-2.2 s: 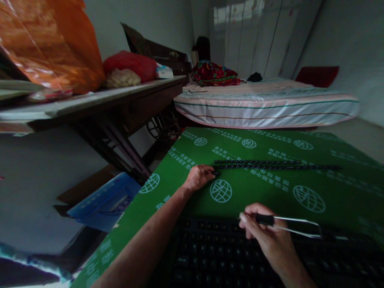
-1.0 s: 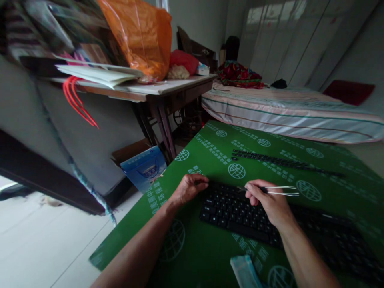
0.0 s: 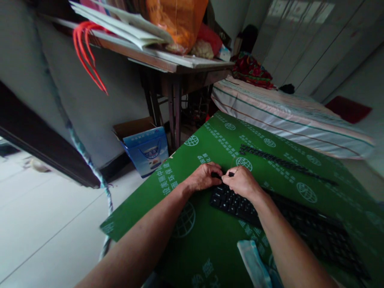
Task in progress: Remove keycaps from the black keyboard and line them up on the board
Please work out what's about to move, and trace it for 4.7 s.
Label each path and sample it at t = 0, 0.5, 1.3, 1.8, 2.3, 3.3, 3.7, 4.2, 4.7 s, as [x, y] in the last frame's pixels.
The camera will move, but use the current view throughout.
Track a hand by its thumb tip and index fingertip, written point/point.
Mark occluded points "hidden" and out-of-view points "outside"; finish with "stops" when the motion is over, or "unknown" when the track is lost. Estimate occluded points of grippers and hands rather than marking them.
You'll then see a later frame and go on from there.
wire keycap puller with black handle: [230, 174] [233, 178] [236, 179] [243, 177] [246, 176] [251, 173] [248, 176] [237, 180] [254, 161]
black keycap: hidden hidden hidden hidden [228, 176] [226, 169] [228, 168] [228, 172] [246, 158]
left hand: [220, 183]/[225, 180] [225, 191]/[230, 184] [227, 188]/[230, 186] [228, 182]/[232, 179] [228, 179]/[230, 177] [231, 173]/[227, 171] [231, 172]/[227, 169] [230, 175]/[226, 167] [226, 166]/[220, 162]
right hand: [224, 178]/[226, 185] [226, 179]/[227, 180] [229, 179]/[231, 179] [230, 173]/[234, 177] [231, 171]/[234, 177] [246, 164]/[238, 157] [238, 170]/[235, 165] [227, 177]/[224, 168] [246, 162]/[245, 158]

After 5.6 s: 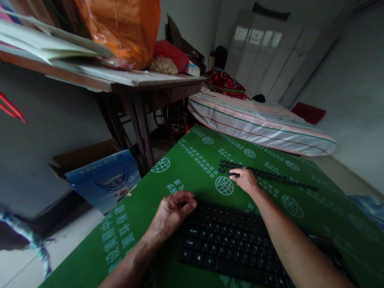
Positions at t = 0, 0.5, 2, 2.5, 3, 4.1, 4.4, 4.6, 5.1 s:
wire keycap puller with black handle: [236, 175] [234, 173] [234, 173] [257, 181] [248, 216] [220, 216] [221, 217] [223, 218] [225, 218]
left hand: [198, 205]/[195, 200] [198, 205]/[195, 200] [198, 204]/[195, 199] [199, 206]/[197, 200] [201, 207]/[198, 201] [201, 209]/[199, 204] [200, 209]/[200, 204] [204, 221]/[209, 214] [212, 229]/[218, 224]
right hand: [231, 177]/[229, 172] [229, 175]/[227, 170] [228, 173]/[227, 169] [246, 174]/[241, 171] [230, 208]/[225, 215] [204, 218]/[214, 231] [206, 221]/[212, 232] [208, 221]/[213, 230] [214, 219]/[216, 218]

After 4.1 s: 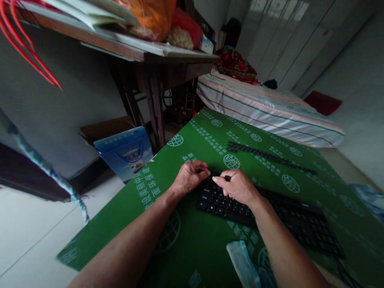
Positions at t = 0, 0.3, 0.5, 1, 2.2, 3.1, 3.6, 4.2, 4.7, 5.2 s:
wire keycap puller with black handle: [227, 178] [228, 180] [230, 181] [231, 182] [238, 179] [232, 174] [230, 171] [249, 151] [248, 149] [246, 148]
black keycap: hidden hidden hidden hidden [217, 174] [217, 171] [218, 174] [241, 156] [239, 154] [237, 152]
left hand: [212, 174]/[209, 170] [210, 174]/[210, 171] [214, 182]/[217, 178] [219, 189]/[224, 187] [215, 175]/[216, 174] [219, 174]/[214, 172] [221, 177]/[218, 175] [215, 172]/[214, 171] stops
right hand: [214, 179]/[222, 189] [215, 181]/[220, 190] [217, 181]/[221, 189] [222, 182]/[224, 181] [228, 176]/[219, 177] [223, 179]/[218, 171] [221, 180]/[216, 174] [242, 158]/[240, 156] [241, 156]/[239, 154] [240, 154]/[238, 151]

